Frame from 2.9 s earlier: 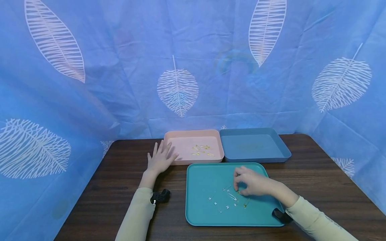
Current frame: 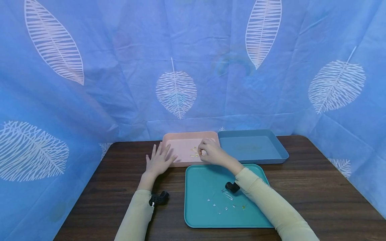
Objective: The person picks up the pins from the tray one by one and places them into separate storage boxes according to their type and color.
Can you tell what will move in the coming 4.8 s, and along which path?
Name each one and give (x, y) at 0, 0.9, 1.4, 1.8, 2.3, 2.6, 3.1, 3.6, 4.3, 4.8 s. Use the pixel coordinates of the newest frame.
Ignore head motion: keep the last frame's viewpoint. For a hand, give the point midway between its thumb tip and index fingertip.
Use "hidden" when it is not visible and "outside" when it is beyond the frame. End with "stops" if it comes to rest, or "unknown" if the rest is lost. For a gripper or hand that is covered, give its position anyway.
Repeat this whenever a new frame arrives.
right hand: (206, 156) (197, 149) (195, 148) (197, 149) (202, 153) (207, 157) (220, 166) (231, 175) (243, 188) (250, 198)

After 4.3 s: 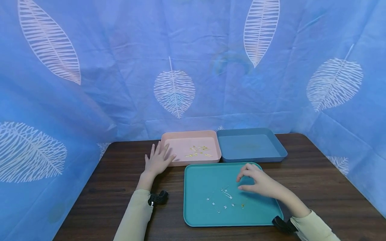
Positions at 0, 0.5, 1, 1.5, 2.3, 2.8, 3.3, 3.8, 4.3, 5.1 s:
gold safety pin: (244, 204) (244, 204) (244, 204) (245, 203) (245, 192) (237, 180) (224, 170) (215, 159) (211, 153) (209, 150)
right hand: (242, 186) (248, 196) (251, 202) (254, 203) (255, 191) (245, 180) (232, 170) (223, 159) (219, 152) (217, 149)

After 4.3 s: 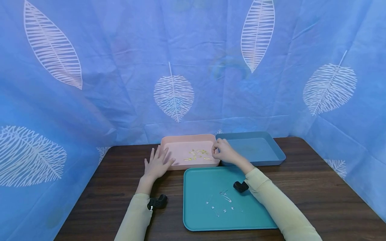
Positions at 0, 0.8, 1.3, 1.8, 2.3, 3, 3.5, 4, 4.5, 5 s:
right hand: (218, 155) (216, 152) (218, 151) (229, 152) (242, 155) (259, 152) (270, 152) (276, 153) stops

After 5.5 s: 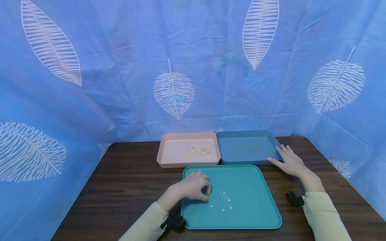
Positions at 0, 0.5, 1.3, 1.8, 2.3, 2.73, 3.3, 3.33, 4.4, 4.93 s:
silver safety pin: (209, 198) (211, 197) (222, 178) (231, 163) (232, 152) hidden hidden hidden (232, 152) (232, 152)
left hand: (212, 199) (212, 199) (225, 178) (234, 163) (235, 151) (235, 146) (236, 145) (235, 145) (226, 169) (226, 186)

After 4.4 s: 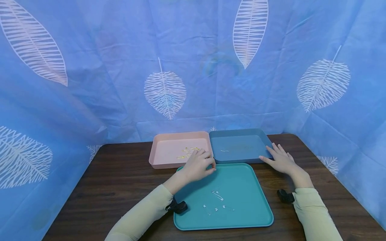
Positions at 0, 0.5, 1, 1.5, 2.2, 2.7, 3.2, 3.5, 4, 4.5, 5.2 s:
large silver safety pin: (219, 197) (219, 197) (219, 197) (217, 192) (217, 189) (219, 174) (224, 159) (226, 153) (229, 149) (229, 147) (227, 153)
left hand: (219, 168) (219, 185) (219, 190) (218, 189) (218, 188) (221, 173) (227, 157) (230, 151) (232, 148) stops

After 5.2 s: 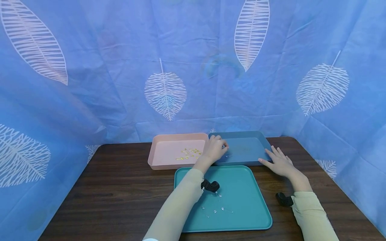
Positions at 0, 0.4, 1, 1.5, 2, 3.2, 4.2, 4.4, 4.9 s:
silver safety pin: (206, 212) (206, 212) (206, 212) (206, 212) (206, 212) (206, 212) (204, 206) (205, 203) (208, 195)
left hand: (233, 147) (230, 149) (226, 155) (220, 166) (215, 178) (208, 211) (206, 206) (206, 202) (209, 195)

